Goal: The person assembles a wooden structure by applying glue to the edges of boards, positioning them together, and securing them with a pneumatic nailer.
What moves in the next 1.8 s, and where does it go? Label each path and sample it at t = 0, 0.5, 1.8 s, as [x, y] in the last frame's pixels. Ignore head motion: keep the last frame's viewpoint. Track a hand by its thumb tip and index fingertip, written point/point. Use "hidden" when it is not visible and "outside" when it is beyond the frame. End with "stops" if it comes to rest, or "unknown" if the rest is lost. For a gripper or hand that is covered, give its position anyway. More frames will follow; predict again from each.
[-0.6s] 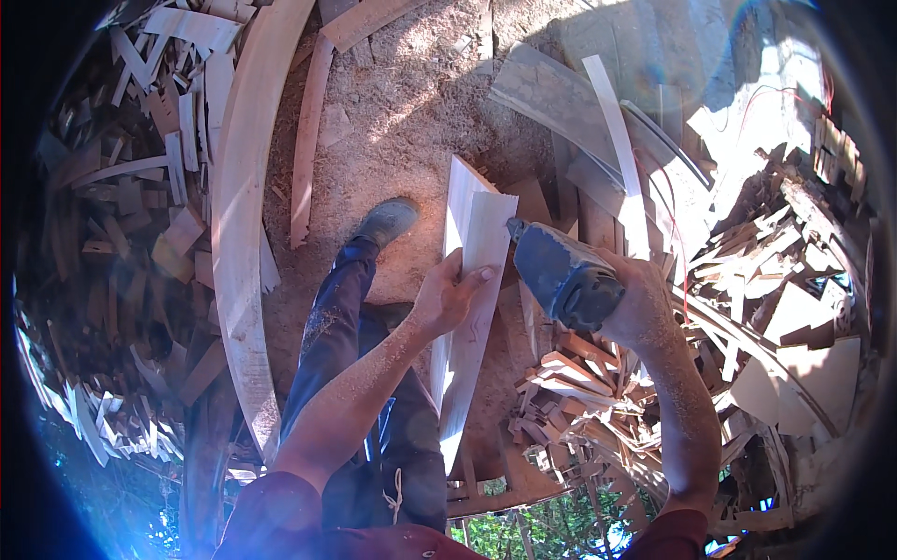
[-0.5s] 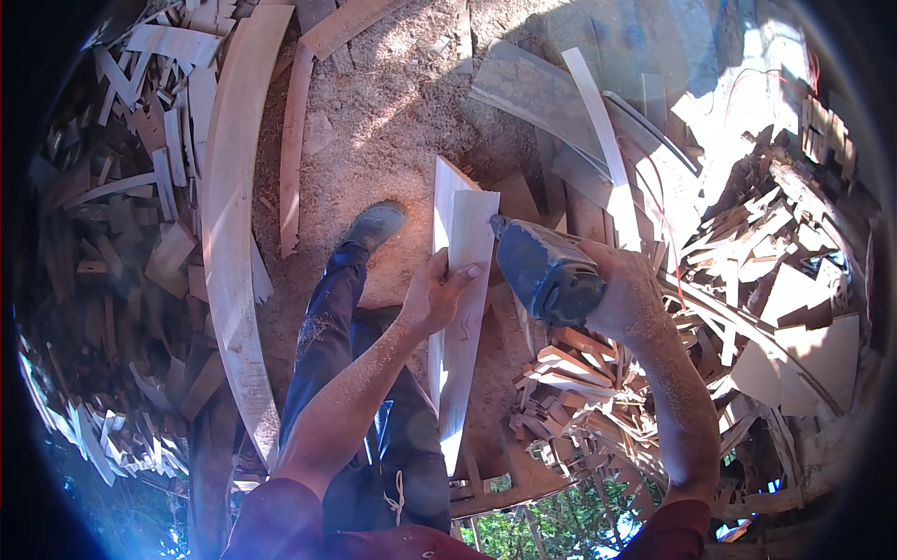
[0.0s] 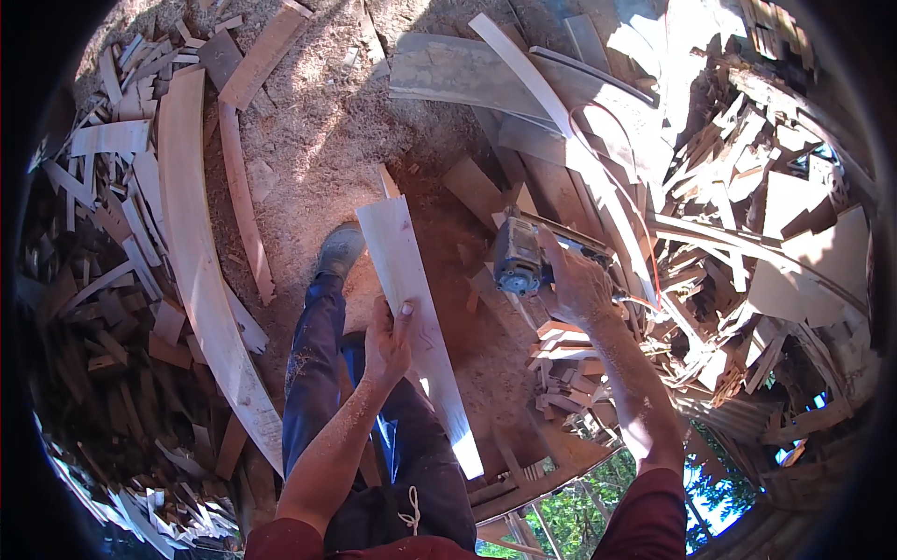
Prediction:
pneumatic nail gun: [524, 255] [526, 294] [623, 388]
L-shaped wooden board assembly: [412, 315] [407, 314] [533, 466]
left hand: [408, 304]/[405, 298] [380, 329]/[389, 317] [538, 514]/[527, 464]
right hand: [540, 285]/[550, 229] [542, 308]/[542, 285] [514, 454]/[539, 439]

